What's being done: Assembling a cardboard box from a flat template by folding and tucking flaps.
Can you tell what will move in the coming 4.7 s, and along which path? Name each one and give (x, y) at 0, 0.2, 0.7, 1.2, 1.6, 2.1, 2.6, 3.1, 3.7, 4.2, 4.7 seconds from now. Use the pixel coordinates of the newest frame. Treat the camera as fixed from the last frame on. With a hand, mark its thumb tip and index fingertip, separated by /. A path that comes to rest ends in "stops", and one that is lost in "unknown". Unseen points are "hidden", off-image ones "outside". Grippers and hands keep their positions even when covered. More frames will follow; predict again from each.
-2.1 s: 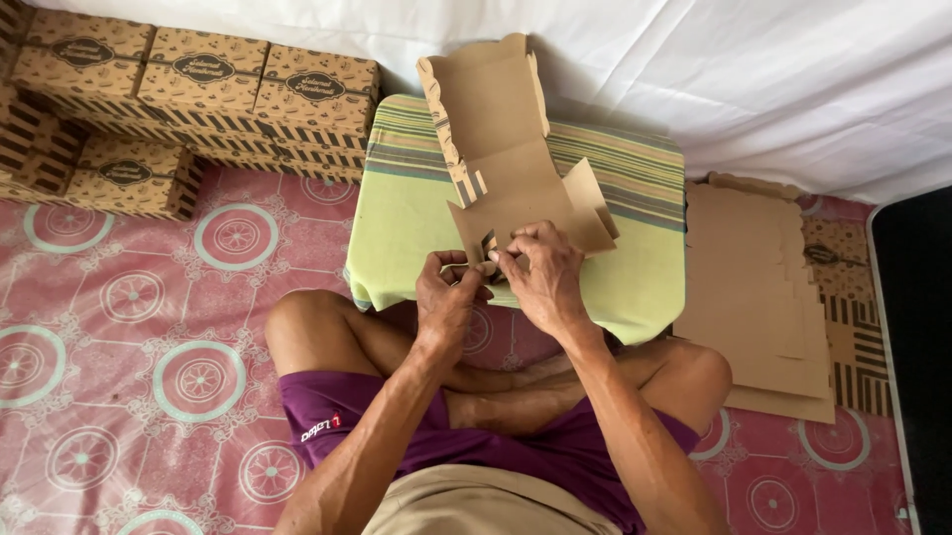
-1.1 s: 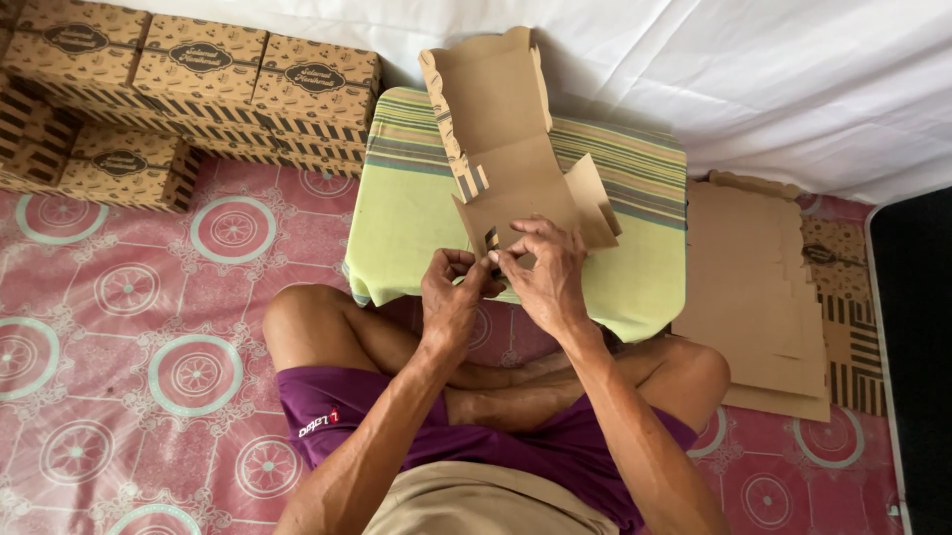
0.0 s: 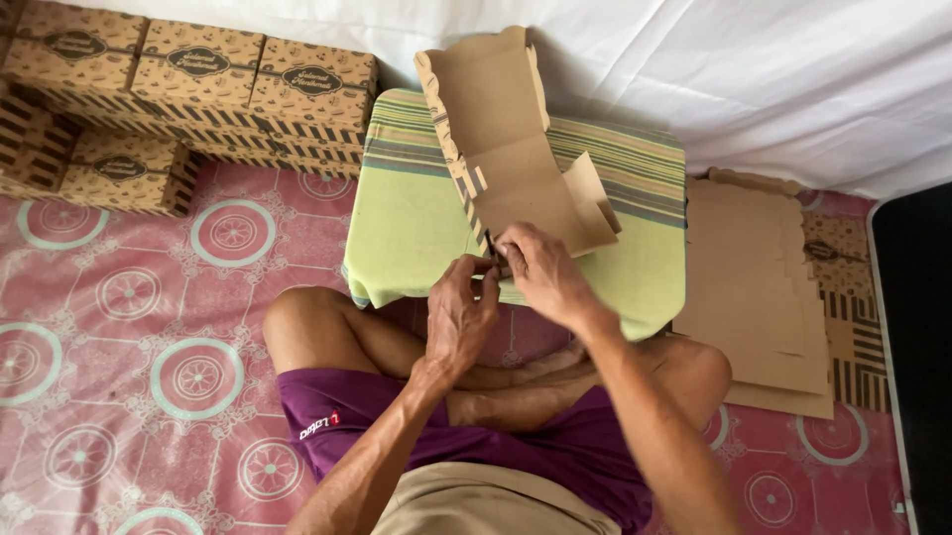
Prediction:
brown cardboard box with hinged lid: (515, 162) (512, 164) (513, 163) (515, 160) (514, 178) (522, 178) stops
left hand: (492, 271)/(494, 267) (488, 272)/(490, 274) (484, 265)/(490, 279) (478, 270)/(485, 278) (437, 205)/(432, 206) (452, 149)/(456, 166) (476, 193)/(481, 212) (464, 222)/(469, 230) (483, 243)/(466, 239) stops
right hand: (504, 250)/(504, 254) (501, 266)/(494, 252) (496, 268)/(492, 254) (476, 260)/(496, 257) (525, 283)/(527, 284) (523, 285)/(523, 282) (529, 244)/(524, 232) (505, 238)/(501, 235) (509, 239)/(505, 240) (504, 231)/(506, 232) (501, 231)/(500, 231)

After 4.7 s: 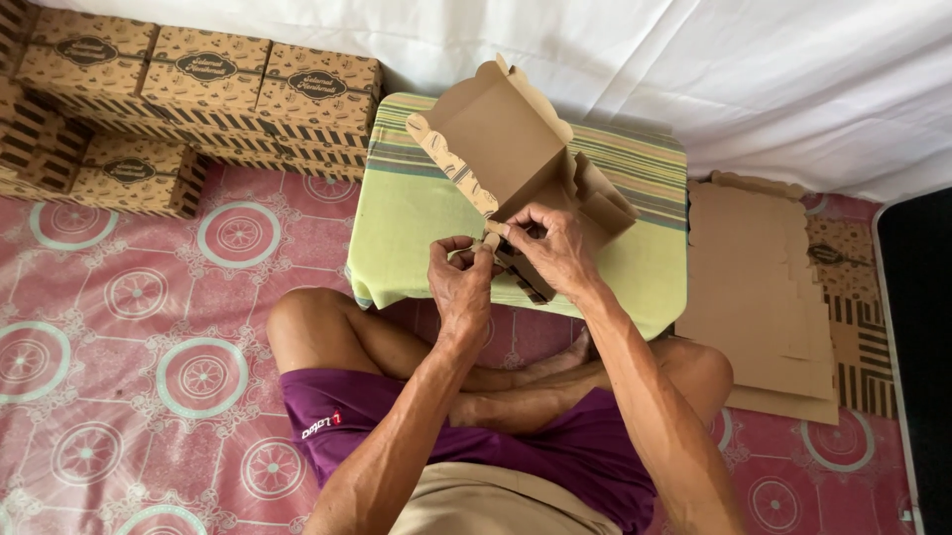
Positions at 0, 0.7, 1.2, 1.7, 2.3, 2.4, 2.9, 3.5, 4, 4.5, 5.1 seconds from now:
left hand: (486, 249)/(473, 242) (487, 248)/(472, 242) (486, 240)/(474, 240) (488, 244)/(475, 245) (481, 248)/(479, 235) (481, 249)/(478, 232) (466, 251)/(484, 230) (471, 224)/(487, 231) (490, 212)/(487, 217) (465, 159)/(463, 140) (577, 258)/(562, 254)
right hand: (504, 230)/(503, 230) (501, 233)/(503, 234) (501, 237)/(504, 235) (498, 237)/(497, 239) (506, 233)/(505, 235) (505, 243)/(502, 242) (496, 257)/(504, 239) (488, 242)/(499, 254) (631, 203)/(640, 197) (575, 251)/(578, 249) (582, 248)/(581, 253)

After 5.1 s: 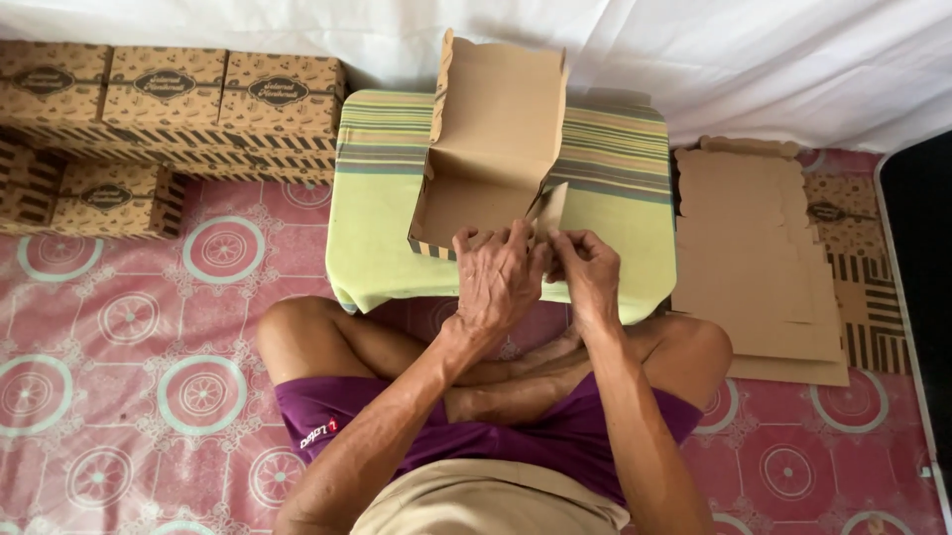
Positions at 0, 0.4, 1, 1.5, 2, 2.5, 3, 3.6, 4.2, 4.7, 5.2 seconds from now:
left hand: (542, 247)/(527, 244) (539, 250)/(531, 249) (535, 250)/(528, 250) (535, 250)/(528, 249) (533, 251)/(530, 249) (535, 248)/(530, 248) (527, 252)/(527, 250) (540, 258)/(525, 261) (526, 256)/(524, 257) (527, 259)/(522, 260) (524, 261)/(524, 266)
right hand: (551, 235)/(552, 240) (557, 258)/(560, 250) (563, 257)/(569, 251) (553, 259)/(559, 247) (550, 262)/(556, 250) (545, 261)/(551, 247) (547, 259)/(555, 251) (547, 258)/(556, 251) (550, 252)/(547, 250) (539, 262)/(548, 280) (540, 258)/(547, 279)

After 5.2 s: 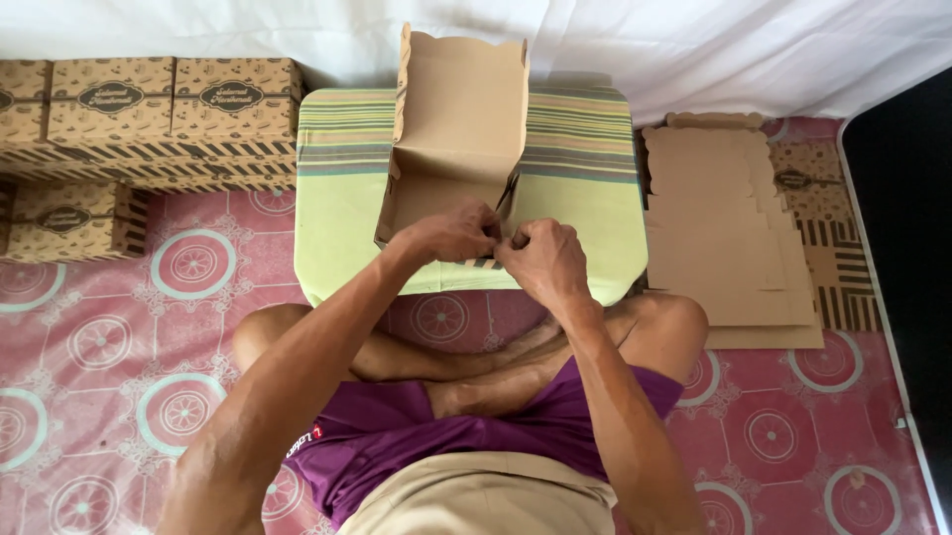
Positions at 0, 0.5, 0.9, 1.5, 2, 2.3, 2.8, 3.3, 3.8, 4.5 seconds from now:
left hand: (494, 250)/(495, 255) (455, 189)/(438, 201) (507, 178)/(495, 185) (492, 206)/(490, 210) (494, 206)/(490, 211) (491, 203)/(488, 208) (488, 209)/(483, 214) (494, 207)/(489, 215) (495, 213)/(492, 217) (496, 203)/(494, 213)
right hand: (508, 246)/(517, 266) (498, 252)/(517, 269) (474, 258)/(490, 279) (507, 214)/(505, 220) (511, 222)/(509, 232) (515, 224)/(514, 232) (505, 215)/(512, 225) (502, 217)/(510, 226) (504, 216)/(512, 227) (531, 214)/(521, 227)

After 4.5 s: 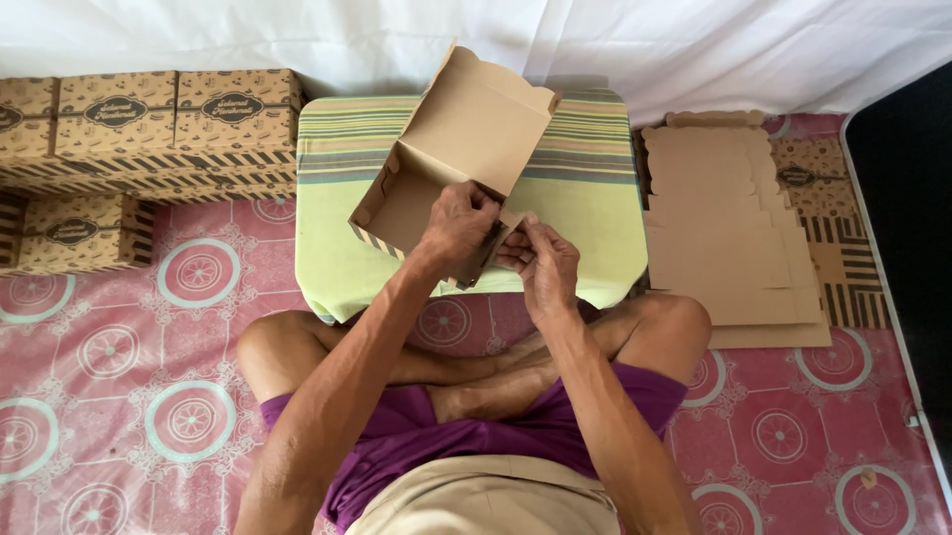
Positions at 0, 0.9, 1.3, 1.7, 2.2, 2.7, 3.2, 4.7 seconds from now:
brown cardboard box with hinged lid: (454, 171) (458, 177) (450, 174) (453, 180) (451, 180) (454, 181) (445, 191) (455, 202)
left hand: (495, 208)/(494, 217) (497, 218)/(488, 223) (449, 203)/(438, 212) (412, 218)/(380, 240) (391, 242)/(382, 251) (408, 183)/(385, 211) (404, 226)/(381, 247) (338, 185)/(347, 164)
right hand: (530, 218)/(520, 231) (516, 216)/(507, 223) (495, 207)/(509, 239) (509, 199)/(523, 222) (509, 251)/(529, 261) (506, 197)/(533, 222) (510, 189)/(529, 205) (392, 252)/(385, 235)

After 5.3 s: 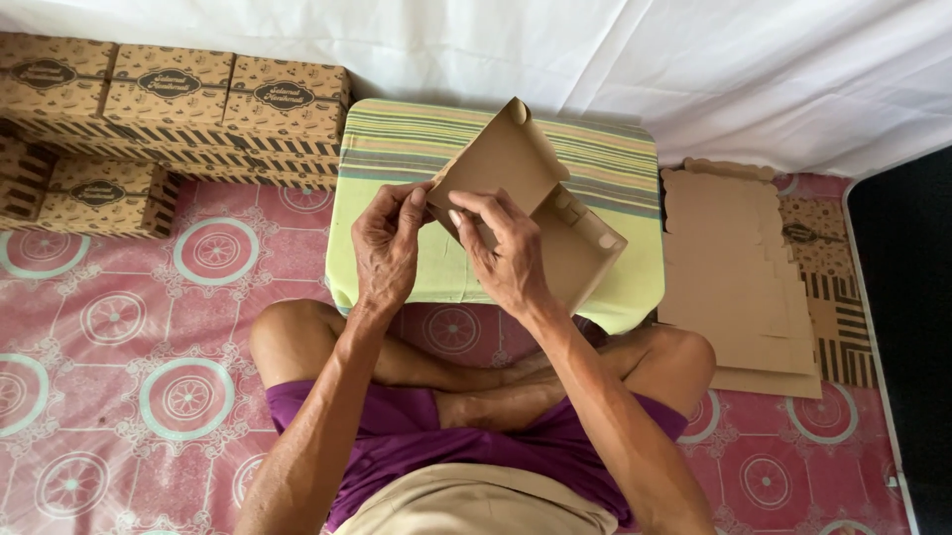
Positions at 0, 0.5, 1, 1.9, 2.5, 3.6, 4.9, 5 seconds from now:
left hand: (416, 194)/(429, 185) (417, 194)/(427, 189) (415, 193)/(428, 187) (416, 211)/(424, 220) (418, 208)/(424, 220) (422, 218)/(421, 233) (423, 213)/(424, 226) (423, 213)/(424, 226)
right hand: (455, 214)/(448, 196) (435, 212)/(429, 209) (436, 210)/(430, 203) (442, 201)/(438, 198) (425, 196)/(423, 190) (423, 214)/(422, 207) (426, 197)/(431, 202) (426, 197)/(430, 202)

